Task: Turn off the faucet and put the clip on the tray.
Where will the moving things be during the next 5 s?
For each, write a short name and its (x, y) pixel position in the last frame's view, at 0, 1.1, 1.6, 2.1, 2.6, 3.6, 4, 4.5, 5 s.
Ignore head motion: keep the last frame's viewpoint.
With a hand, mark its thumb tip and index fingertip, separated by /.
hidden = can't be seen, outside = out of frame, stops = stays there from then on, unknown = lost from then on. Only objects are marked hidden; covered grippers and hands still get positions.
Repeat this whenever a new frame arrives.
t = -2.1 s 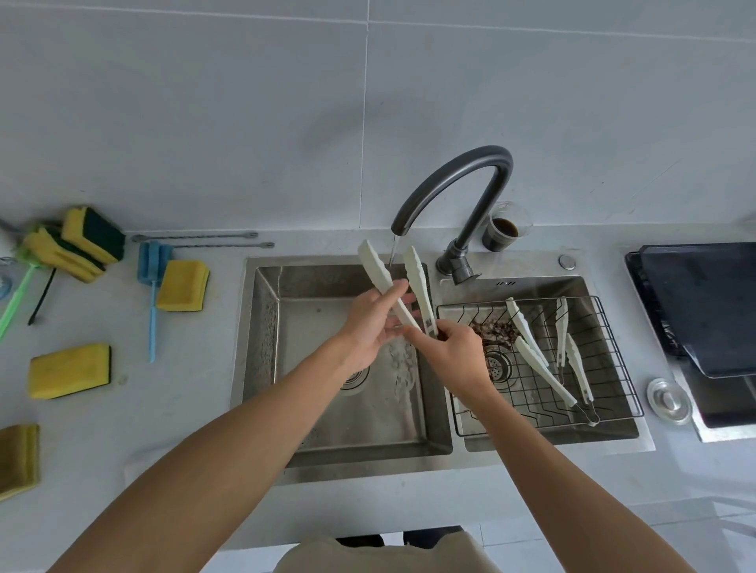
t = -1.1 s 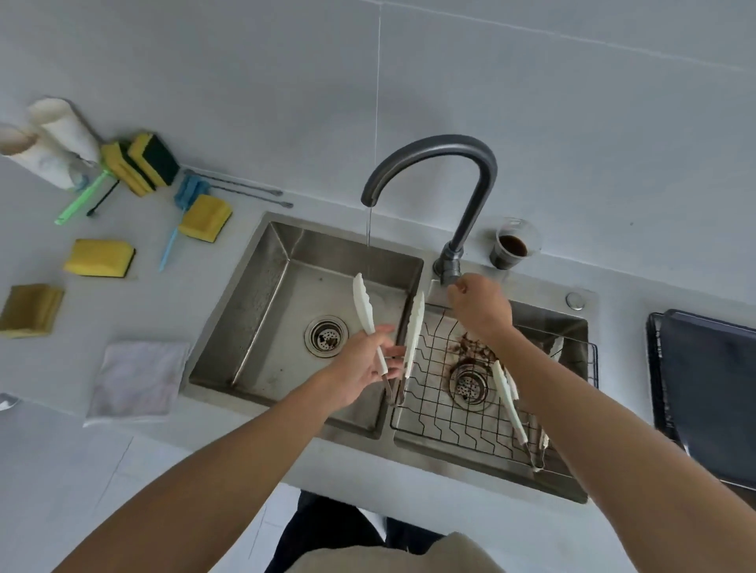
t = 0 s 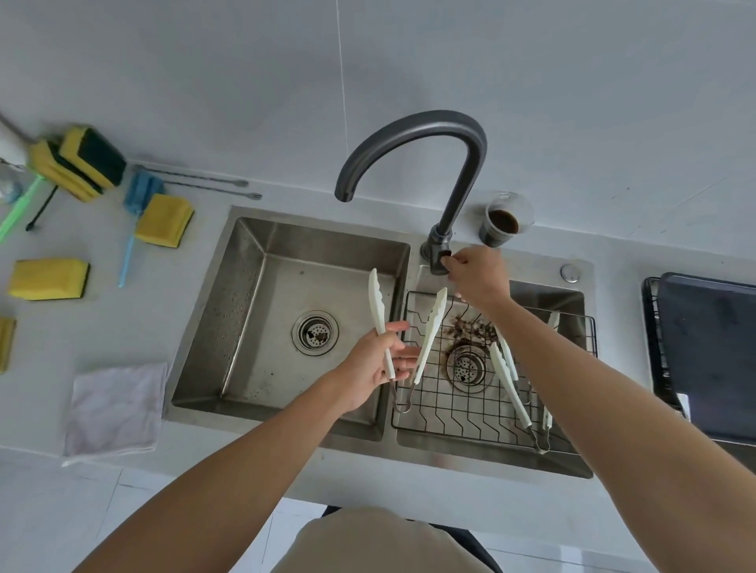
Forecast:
white plastic tongs: (404, 331) (567, 379) (683, 384) (737, 359) (709, 339) (702, 333) stops
white plastic tongs: (527, 392) (527, 392) (527, 392) (527, 392) (527, 392) (527, 392) (527, 392) (531, 395) (545, 398)
left hand: (403, 349)/(413, 329) (580, 383)/(580, 384) (704, 382)/(681, 385) (747, 361)/outside (712, 342)/(712, 345) (702, 353)/(688, 345) (620, 315)/(588, 303) (514, 374)/(505, 375) (535, 395)/(527, 395)
right hand: (447, 258)/(449, 277) (589, 406)/(592, 423) (736, 416)/(735, 427) outside outside/(750, 369) (750, 360)/(737, 353) (651, 337)/(644, 326) (555, 389)/(559, 399) (561, 409)/(565, 421)

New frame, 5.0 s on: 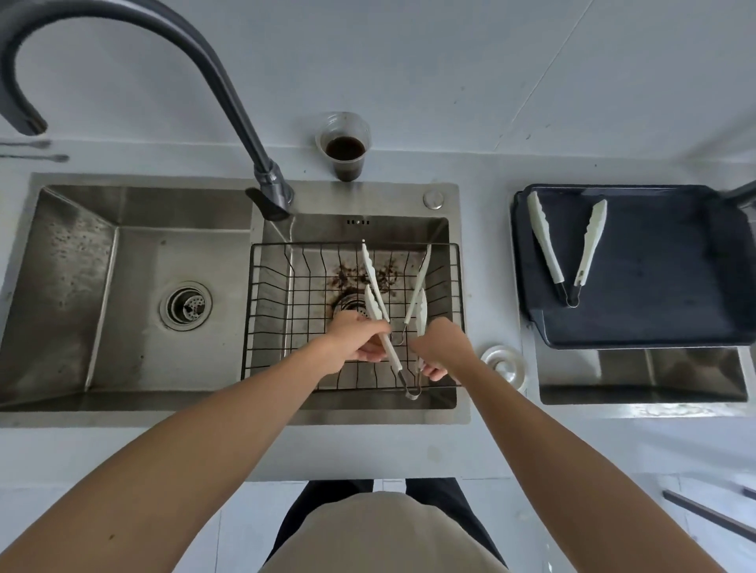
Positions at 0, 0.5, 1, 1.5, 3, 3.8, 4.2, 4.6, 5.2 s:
white plastic tongs: (402, 337) (482, 277) (634, 254) (652, 247) (640, 236) (634, 240) stops
white plastic tongs: (396, 285) (396, 285) (396, 285) (396, 285) (396, 285) (396, 285) (394, 289) (393, 291) (407, 314)
left hand: (390, 336)/(383, 337) (467, 276)/(456, 274) (618, 264)/(623, 260) (633, 254)/(634, 265) (624, 258)/(646, 264) (507, 232)/(499, 235) (378, 285)/(358, 285) (386, 305)/(379, 308) (400, 338)/(395, 345)
right hand: (420, 345)/(422, 356) (500, 307)/(501, 317) (656, 279)/(650, 278) (673, 271)/(664, 273) (661, 257)/(650, 266) (567, 224)/(569, 222) (413, 291)/(419, 306) (407, 304)/(406, 312) (420, 329)/(427, 335)

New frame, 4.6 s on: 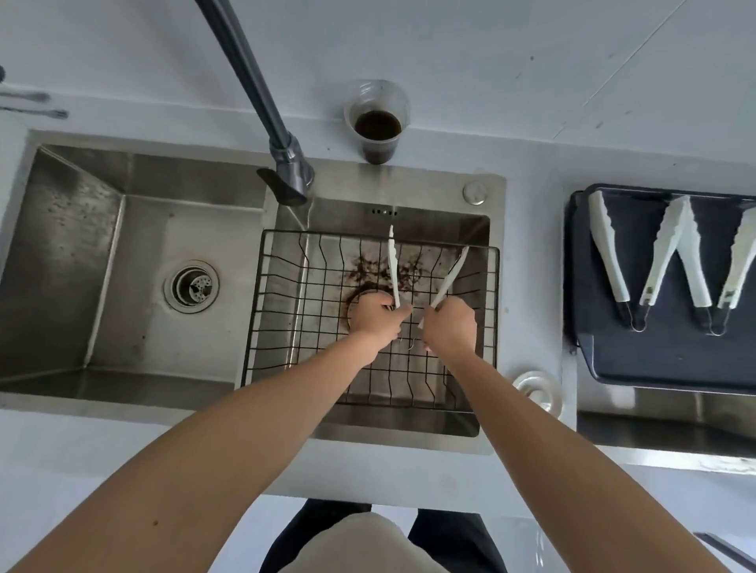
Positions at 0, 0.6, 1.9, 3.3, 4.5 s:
white plastic tongs: (417, 291) (432, 322) outside outside outside
left hand: (408, 309)/(400, 310) (422, 351)/(416, 359) outside (752, 289)/(748, 302) outside
right hand: (432, 309)/(430, 318) (445, 342)/(454, 351) outside outside outside

